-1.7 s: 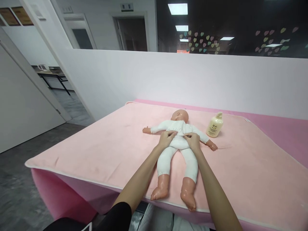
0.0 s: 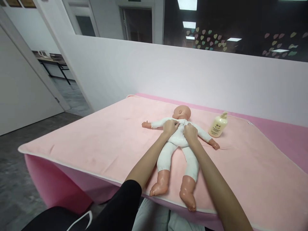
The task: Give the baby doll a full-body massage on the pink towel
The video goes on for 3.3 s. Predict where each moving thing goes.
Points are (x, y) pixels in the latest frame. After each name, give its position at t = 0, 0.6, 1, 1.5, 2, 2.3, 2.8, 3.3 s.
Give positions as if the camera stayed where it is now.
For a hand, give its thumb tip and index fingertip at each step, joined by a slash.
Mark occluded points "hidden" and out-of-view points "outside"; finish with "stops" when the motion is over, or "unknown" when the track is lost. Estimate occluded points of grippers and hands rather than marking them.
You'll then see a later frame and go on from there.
left hand: (179, 124)/(179, 122) (177, 123)/(177, 123) (173, 128)/(175, 126) (170, 130)/(174, 129) (170, 129)/(172, 122) (172, 129)/(174, 124) (171, 129)/(175, 128) (170, 129)/(175, 128)
right hand: (187, 129)/(183, 130) (186, 124)/(186, 124) (191, 132)/(188, 128) (193, 134)/(192, 131) stops

